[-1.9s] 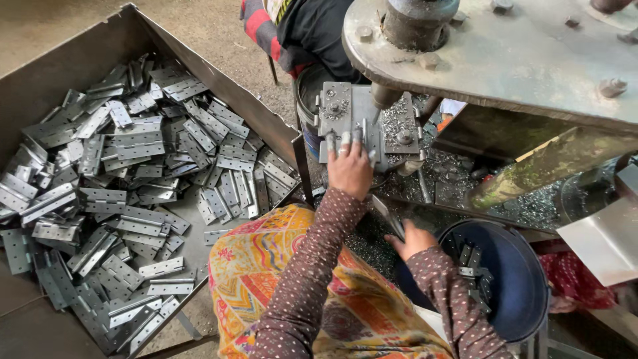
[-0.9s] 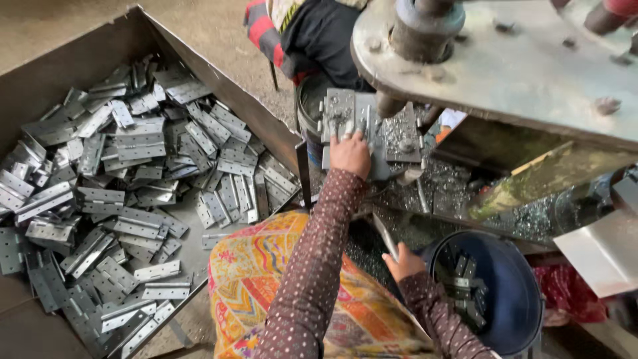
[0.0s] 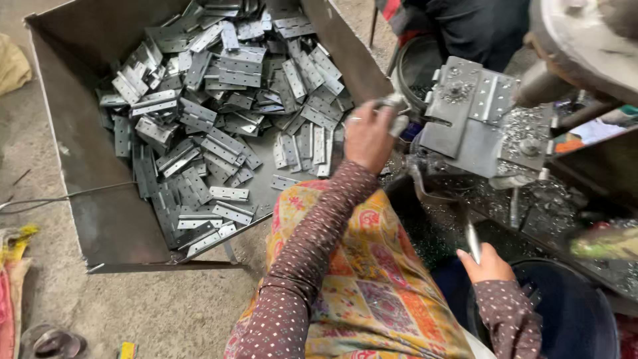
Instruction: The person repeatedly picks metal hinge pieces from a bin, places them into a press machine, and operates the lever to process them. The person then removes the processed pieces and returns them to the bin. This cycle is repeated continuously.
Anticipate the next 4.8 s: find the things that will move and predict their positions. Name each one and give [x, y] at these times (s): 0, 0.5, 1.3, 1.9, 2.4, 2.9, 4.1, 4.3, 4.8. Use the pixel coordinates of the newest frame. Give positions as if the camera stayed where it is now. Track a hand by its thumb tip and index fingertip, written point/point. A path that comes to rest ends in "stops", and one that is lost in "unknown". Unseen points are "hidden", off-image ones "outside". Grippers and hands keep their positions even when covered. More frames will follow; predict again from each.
bent metal press lever: [467, 225] [469, 222] [459, 221] [461, 222] [466, 222] [456, 225] [448, 233] [455, 229] [457, 228]
small stack of steel hinges: hidden [330, 141] [323, 145] [455, 139] [466, 137] [473, 139] [484, 112] [488, 111] [482, 117]
left hand: [400, 125]/[387, 112] [337, 152]/[328, 142] [322, 157]/[323, 142] [442, 163]/[440, 141] [471, 164]/[468, 147] [468, 163]/[463, 151] [474, 145]/[470, 136] [472, 146]/[469, 140] [472, 157]/[464, 155]
right hand: [463, 256]/[479, 261] [466, 252]/[482, 258] [454, 251]/[474, 254] [455, 248]/[477, 250] [459, 247]/[483, 249] [454, 247]/[472, 247] [445, 253]/[461, 254] [449, 251]/[467, 255] [453, 248]/[468, 260]

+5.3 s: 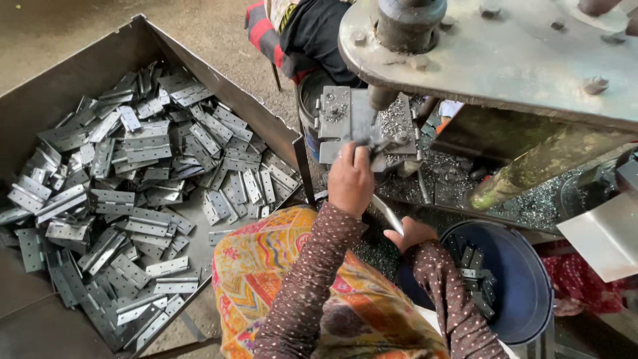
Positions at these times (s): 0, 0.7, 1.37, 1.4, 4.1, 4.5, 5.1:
bent metal press lever: [386, 212] [388, 212] [381, 227] [383, 225] [400, 204] [394, 206] [385, 230]
small stack of steel hinges: [363, 146] [362, 134] [361, 136] [362, 134] [363, 107] stops
small stack of steel hinges: hidden hidden hidden hidden [220, 218] [344, 159] [363, 138]
left hand: [365, 156]/[363, 152] [367, 159]/[363, 148] [363, 163]/[360, 159] [362, 164]/[360, 161] [233, 224]/[234, 224] [355, 180]/[354, 172] [365, 160]/[360, 149]
right hand: [385, 232]/[403, 230] [389, 238]/[408, 233] [383, 243]/[395, 239] [382, 243]/[394, 238] [408, 231]/[426, 233] [397, 230]/[416, 226] [385, 245]/[399, 244]

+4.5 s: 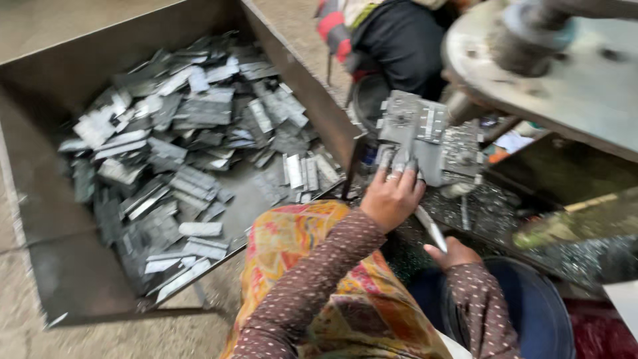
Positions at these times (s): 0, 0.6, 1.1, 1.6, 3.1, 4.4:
bent metal press lever: [428, 223] [410, 244] [405, 243] [409, 239] [419, 226] [412, 230]
small stack of steel hinges: [405, 165] [417, 150] [418, 143] [420, 128] [419, 151] [417, 144]
left hand: [411, 188]/[412, 179] [416, 170]/[413, 159] [418, 162]/[414, 157] [418, 156]/[415, 153] [419, 162]/[418, 135] [413, 166]/[409, 163]
right hand: [426, 247]/[445, 248] [408, 259]/[421, 261] [408, 261]/[421, 258] [410, 255]/[424, 255] [415, 248]/[433, 248] [412, 255]/[429, 256]

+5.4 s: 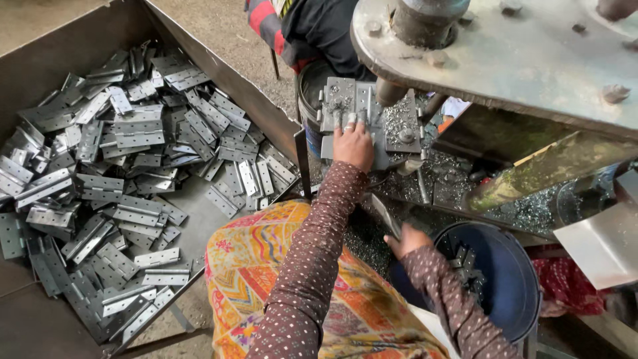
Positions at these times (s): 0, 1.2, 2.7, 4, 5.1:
small stack of steel hinges: [248, 178] [238, 182] [377, 121] [378, 110] [371, 133]
left hand: [364, 144]/[363, 145] [257, 171]/[256, 170] [377, 145]/[371, 132] [374, 134]/[369, 131] [358, 171]/[356, 161]
right hand: [386, 244]/[403, 242] [394, 233]/[411, 231] [392, 241]/[407, 238] [384, 236]/[393, 235] [382, 233]/[395, 233]

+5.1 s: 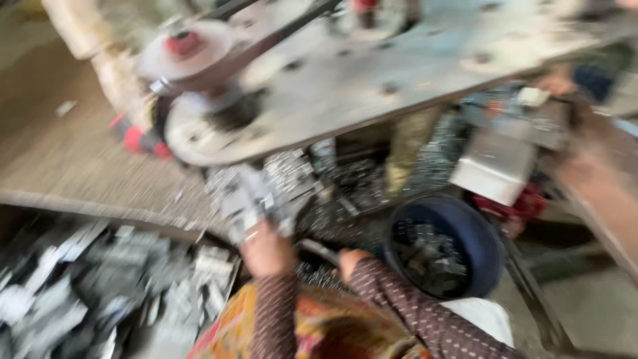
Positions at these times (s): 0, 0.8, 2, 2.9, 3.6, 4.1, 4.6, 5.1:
bent metal press lever: [317, 248] [333, 243] [318, 260] [333, 249] [323, 252] [328, 254] [314, 254] [319, 253]
small stack of steel hinges: [259, 204] [255, 191] [259, 191] [243, 181] [243, 181] [243, 181] hidden hidden
small stack of steel hinges: hidden hidden hidden [174, 306] [169, 278] [269, 221] [250, 188] [252, 187]
left hand: [276, 236]/[269, 228] [270, 208]/[264, 197] [264, 205]/[260, 195] [194, 309]/[179, 308] [189, 297]/[174, 287] [293, 233]/[273, 225] [269, 220]/[259, 212] [260, 198]/[250, 195]
right hand: [335, 272]/[347, 263] [350, 270]/[362, 260] [335, 279]/[344, 276] [346, 270]/[364, 259] [337, 274]/[353, 262] [336, 278]/[350, 261] [328, 271]/[338, 266] [342, 280]/[348, 275]

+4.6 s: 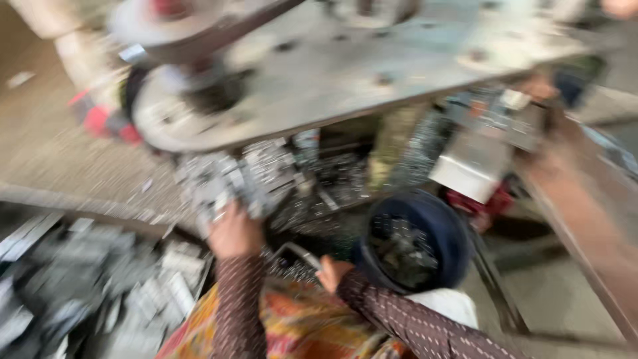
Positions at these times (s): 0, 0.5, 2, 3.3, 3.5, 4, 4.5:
bent metal press lever: [299, 253] [304, 252] [303, 256] [311, 261] [308, 253] [307, 255] [313, 261]
small stack of steel hinges: [235, 189] [236, 189] [243, 239] [233, 203] [231, 196] [228, 190] [227, 185]
left hand: [254, 220]/[244, 213] [244, 199]/[235, 197] [252, 249]/[252, 241] [243, 223]/[234, 213] [242, 216]/[236, 208] [242, 211]/[238, 207] [247, 212]/[244, 209]
right hand: [313, 270]/[323, 265] [326, 277]/[332, 273] [318, 280]/[330, 264] [324, 282]/[333, 269] [328, 280]/[340, 269] stops

